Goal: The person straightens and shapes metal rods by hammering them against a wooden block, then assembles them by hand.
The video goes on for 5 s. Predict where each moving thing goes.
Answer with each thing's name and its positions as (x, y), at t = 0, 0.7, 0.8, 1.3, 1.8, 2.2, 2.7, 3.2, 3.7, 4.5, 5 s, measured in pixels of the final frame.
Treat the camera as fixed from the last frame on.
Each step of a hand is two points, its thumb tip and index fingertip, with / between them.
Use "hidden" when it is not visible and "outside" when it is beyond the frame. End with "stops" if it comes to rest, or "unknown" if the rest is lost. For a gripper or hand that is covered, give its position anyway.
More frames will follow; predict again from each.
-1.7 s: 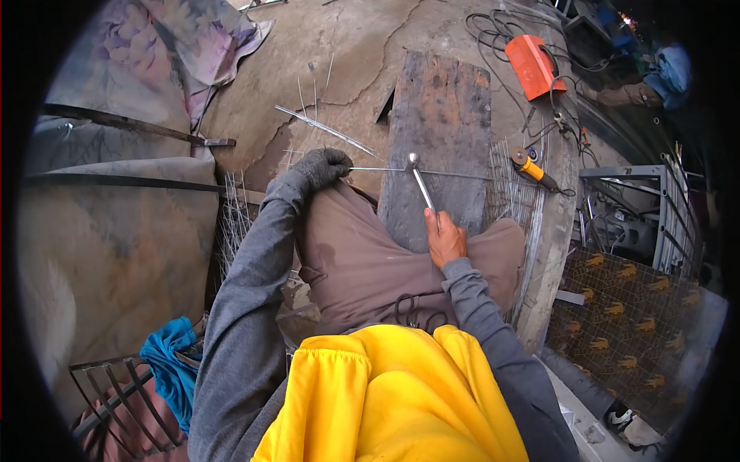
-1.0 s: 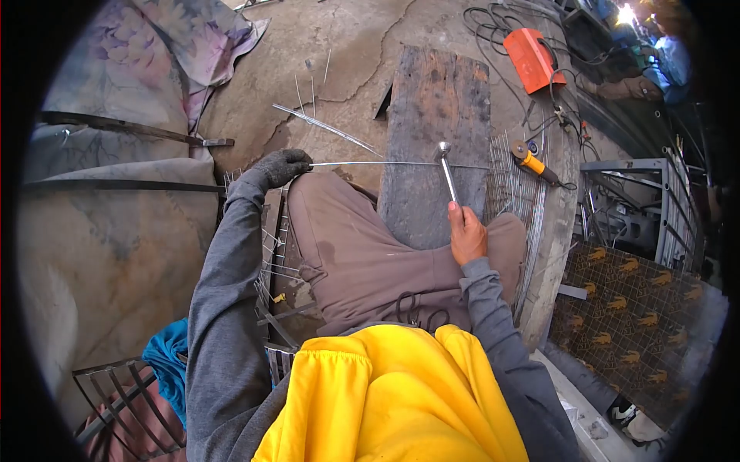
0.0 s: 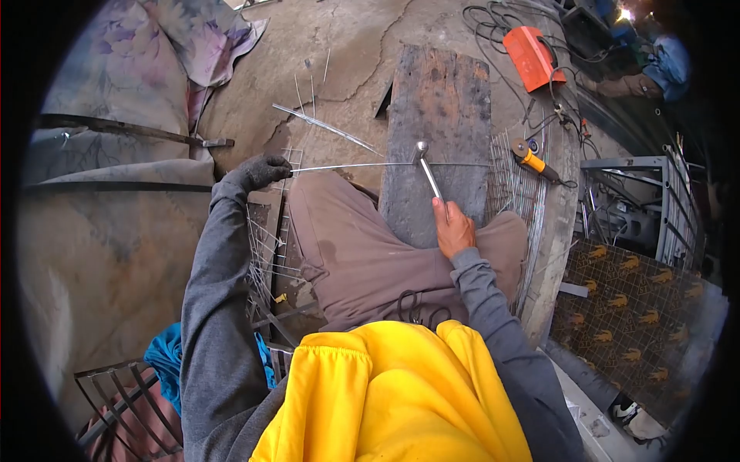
thin metal rod: (387, 164) (373, 166) (373, 165) (358, 167) (350, 168) (346, 169) (344, 170) (343, 169) (340, 169) (331, 169) (324, 169)
left hand: (288, 175)/(288, 172) (273, 179)/(273, 179) (272, 179)/(271, 177) (259, 184)/(260, 183) (250, 186)/(252, 184) (246, 186)/(249, 182) (246, 187)/(250, 181) (244, 186)/(248, 180) (243, 187)/(246, 183) (233, 191)/(237, 187) (229, 194)/(233, 188)

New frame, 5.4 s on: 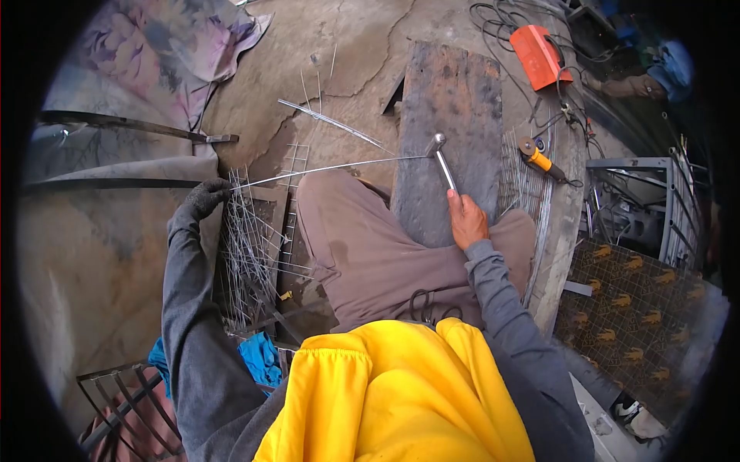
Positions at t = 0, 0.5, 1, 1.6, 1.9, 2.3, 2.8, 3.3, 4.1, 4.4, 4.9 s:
silver metal hammer: (449, 176) (451, 175) (444, 179) (476, 205) (478, 207) (478, 207) (479, 208) (476, 207) (469, 180) stops
thin metal rod: (328, 167) (346, 163) (347, 163) (423, 165) (501, 158) (526, 153) (515, 157) (417, 145) (427, 157) stops
left hand: (228, 196)/(232, 190) (246, 189)/(250, 183) (246, 189)/(250, 182) (419, 190)/(424, 183) (494, 176)/(505, 176) (511, 157)/(531, 164) (503, 162)/(519, 167) (363, 163)/(367, 154) (359, 165)/(361, 158) stops
right hand: (452, 193)/(459, 212) (454, 196)/(460, 213) (447, 200)/(456, 218) (476, 222)/(475, 235) (475, 222)/(474, 234) (475, 222)/(473, 234) (476, 222)/(474, 235) (475, 223)/(474, 235) (470, 200)/(472, 217) (465, 195)/(469, 212) (465, 195)/(470, 210)

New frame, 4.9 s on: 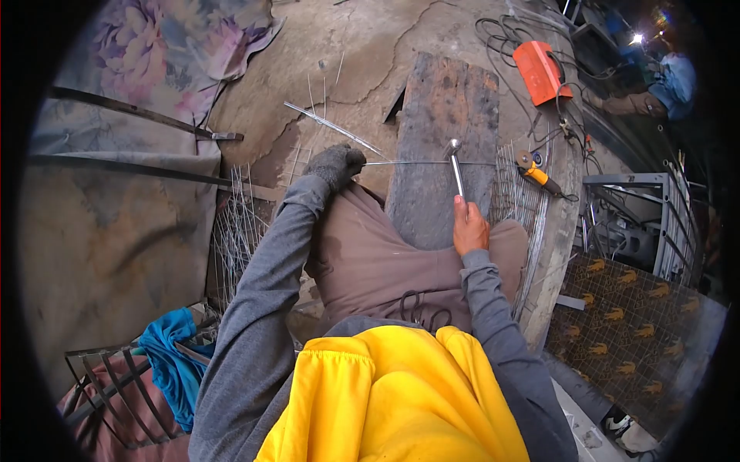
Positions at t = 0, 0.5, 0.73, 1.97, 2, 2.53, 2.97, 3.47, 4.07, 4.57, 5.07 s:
silver metal hammer: (459, 180) (466, 209) (465, 211) (464, 223) (463, 224) (462, 244) stops
thin metal rod: (423, 162) (428, 148) (458, 171) (513, 143) (515, 144) (536, 151) (556, 188) (531, 177) (553, 195) (577, 195) (572, 189)
left hand: (358, 167)/(359, 163) (381, 174)/(383, 167) (443, 205)/(450, 203) (503, 151)/(522, 159) (504, 151)/(523, 160) (524, 157)/(541, 165) (557, 226)/(557, 220) (535, 198)/(534, 167) (517, 195)/(507, 158) (422, 223)/(420, 214) (420, 221)/(417, 212)
right hand: (457, 199)/(463, 216) (467, 225)/(470, 239) (465, 228)/(467, 241) (461, 239)/(467, 244) (460, 240)/(468, 241) (516, 235)/(530, 219) (563, 239)/(575, 225) (554, 243)/(560, 227) (554, 243)/(564, 229) (568, 228)/(583, 213) (563, 226)/(578, 213)

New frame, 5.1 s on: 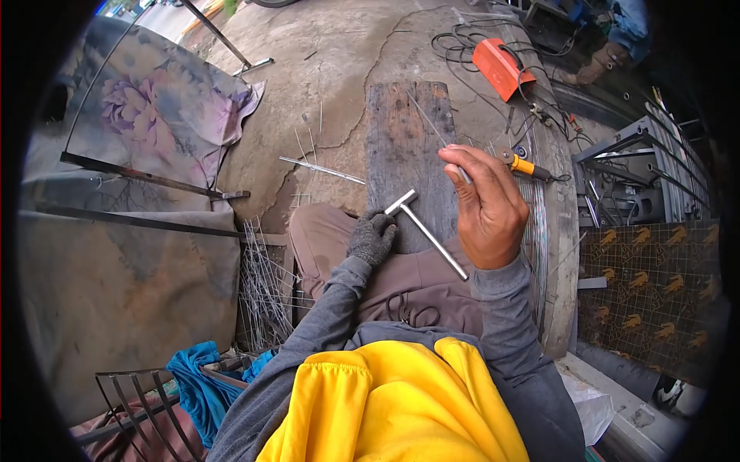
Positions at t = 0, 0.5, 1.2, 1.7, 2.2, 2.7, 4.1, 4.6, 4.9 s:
thin metal rod: (439, 136) (446, 139) (446, 145) (426, 152) (429, 161) (419, 192) (427, 196) (439, 207) (439, 208)
left hand: (393, 228)/(390, 222) (393, 228)/(390, 222) (393, 228)/(390, 222) (410, 147)/(421, 148) (432, 150)/(437, 137) (411, 136)/(417, 124) (404, 142)/(421, 141) (388, 134)/(429, 150) (390, 135)/(430, 154)
right hand: (450, 171)/(455, 153) (455, 167)/(462, 153) (455, 174)/(469, 163) (434, 200)/(448, 184) (436, 212)/(447, 198) (425, 267)/(438, 248) (437, 271)/(451, 252) (438, 265)/(470, 256) (437, 265)/(464, 257)

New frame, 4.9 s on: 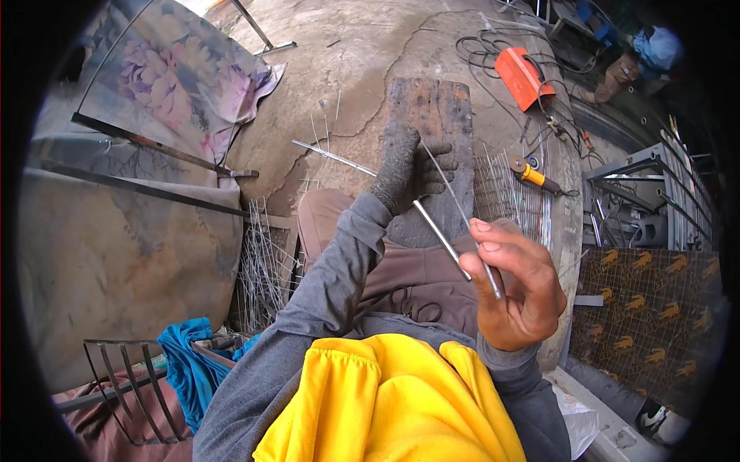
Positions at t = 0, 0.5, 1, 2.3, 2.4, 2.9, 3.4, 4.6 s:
thin metal rod: (458, 203) (437, 224) (435, 227) (447, 234) (449, 234) (448, 235) (448, 230) (445, 214)
left hand: (414, 128)/(450, 152) (411, 135)/(432, 147) (419, 150)/(435, 151) (406, 143)/(414, 152) (408, 148)/(413, 155) (408, 145)/(412, 151) (408, 164)/(402, 142) (435, 204)/(423, 168)
right hand: (459, 256)/(490, 249) (436, 293)/(461, 283) (435, 306)/(459, 292) (439, 296)/(474, 281) (439, 292)/(476, 279) (437, 298)/(472, 284) (442, 292)/(481, 275) (462, 295)/(501, 278)

